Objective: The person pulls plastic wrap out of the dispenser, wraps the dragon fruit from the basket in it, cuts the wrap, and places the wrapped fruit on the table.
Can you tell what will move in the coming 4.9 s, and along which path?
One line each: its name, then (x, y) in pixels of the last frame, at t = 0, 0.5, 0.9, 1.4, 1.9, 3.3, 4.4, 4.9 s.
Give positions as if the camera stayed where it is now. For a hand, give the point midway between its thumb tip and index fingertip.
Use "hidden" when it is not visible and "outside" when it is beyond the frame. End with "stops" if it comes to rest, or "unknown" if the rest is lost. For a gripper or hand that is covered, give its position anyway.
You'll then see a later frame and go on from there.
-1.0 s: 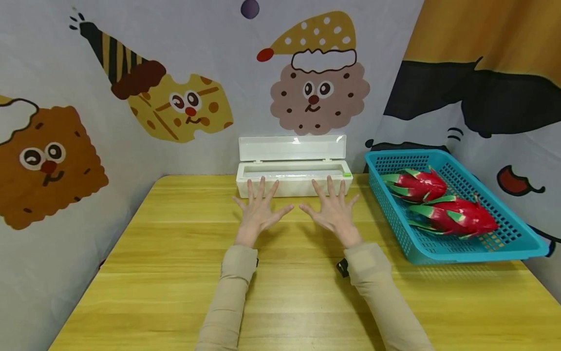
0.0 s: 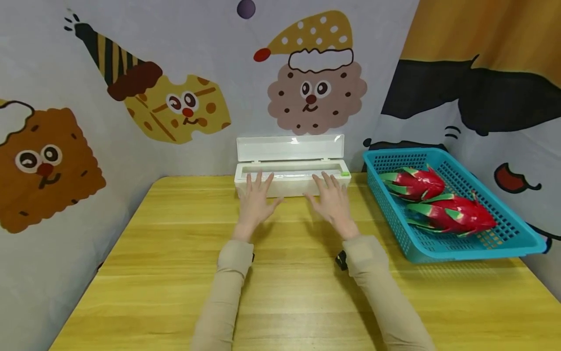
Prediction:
left hand: (279, 185) (255, 177) (254, 174) (262, 174) (281, 178) (276, 172) (264, 172) (259, 175)
right hand: (312, 183) (326, 169) (327, 171) (329, 169) (326, 167) (326, 156) (330, 162) (329, 161)

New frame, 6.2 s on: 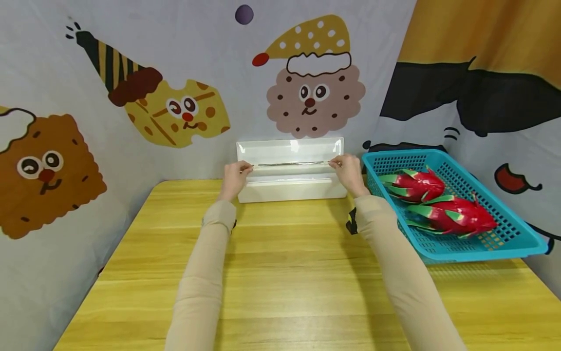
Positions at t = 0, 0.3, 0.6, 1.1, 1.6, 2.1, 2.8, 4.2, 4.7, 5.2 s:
clear plastic wrap sheet: (291, 171) (292, 170) (291, 169) (293, 168) (292, 163) (293, 160) (294, 156) (295, 147) (294, 145) (294, 141)
left hand: (254, 168) (254, 164) (254, 162) (255, 158) (254, 153) (253, 148) (251, 140) (249, 126) (247, 120) (246, 115)
right hand: (332, 162) (332, 160) (332, 158) (334, 152) (336, 147) (338, 142) (341, 135) (346, 119) (347, 115) (348, 110)

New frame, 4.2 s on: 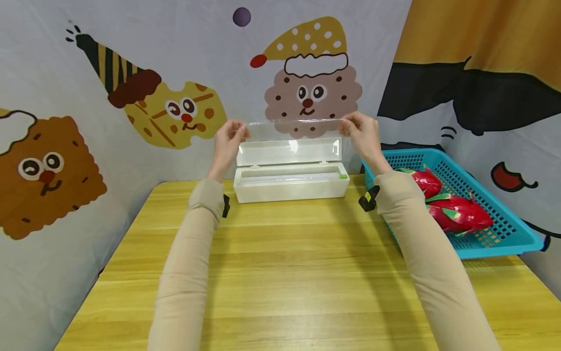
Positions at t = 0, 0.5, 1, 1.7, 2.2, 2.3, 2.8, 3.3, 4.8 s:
clear plastic wrap sheet: (293, 147) (292, 145) (292, 141) (293, 137) (293, 133) (292, 132) (293, 128) (293, 125) (292, 120)
left hand: (247, 127) (245, 121) (244, 115) (242, 108) (239, 102) (238, 101) (236, 94) (232, 87) (224, 81)
right hand: (343, 119) (344, 115) (345, 109) (348, 101) (351, 93) (351, 92) (354, 84) (357, 76) (372, 66)

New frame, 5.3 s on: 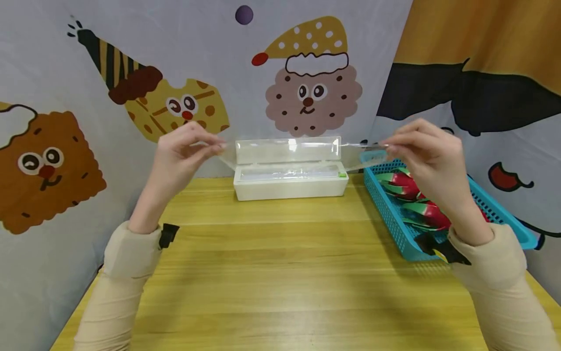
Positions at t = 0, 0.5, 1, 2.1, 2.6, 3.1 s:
clear plastic wrap sheet: (296, 159) (298, 211) (297, 246) stops
left hand: (222, 148) (225, 243) (236, 301) (248, 307) (250, 301) (250, 291)
right hand: (390, 145) (387, 248) (373, 301) (354, 306) (355, 303) (354, 281)

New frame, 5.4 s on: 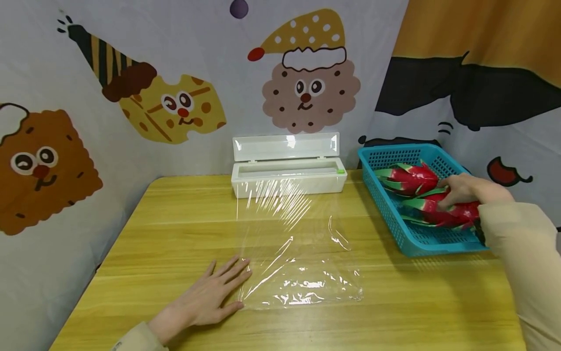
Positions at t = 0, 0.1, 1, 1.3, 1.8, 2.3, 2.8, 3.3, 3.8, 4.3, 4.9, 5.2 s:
red dragon fruit with green leaves: hidden (446, 209) (444, 179) (420, 180) (350, 197) (306, 224) (292, 237) (289, 242) (294, 246) stops

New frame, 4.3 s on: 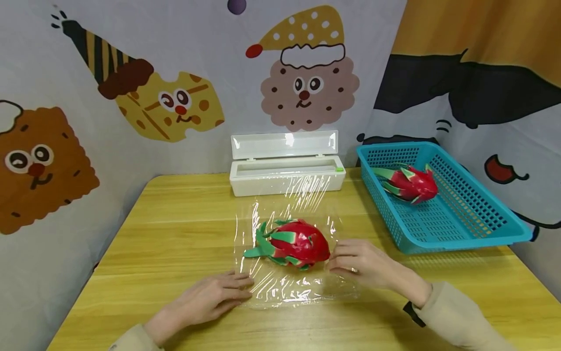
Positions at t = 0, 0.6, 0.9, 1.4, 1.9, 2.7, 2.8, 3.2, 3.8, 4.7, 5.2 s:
clear plastic wrap sheet: (294, 246) (292, 244) (293, 240) (290, 234) (289, 225) (291, 222) (290, 221) (291, 215) (292, 210) (292, 202) (291, 197)
red dragon fruit with green leaves: (295, 244) (295, 244) (295, 244) (295, 244) (295, 244) (293, 242) (293, 239) (294, 229) (296, 220) (294, 210) (292, 204)
left hand: (248, 301) (247, 300) (247, 297) (249, 298) (260, 245) (275, 250) (276, 247) (279, 229) (285, 226) (284, 214) (284, 210)
right hand: (328, 273) (349, 294) (341, 272) (327, 242) (325, 243) (317, 247) (315, 247) (315, 234) (313, 224) (308, 209) (303, 202)

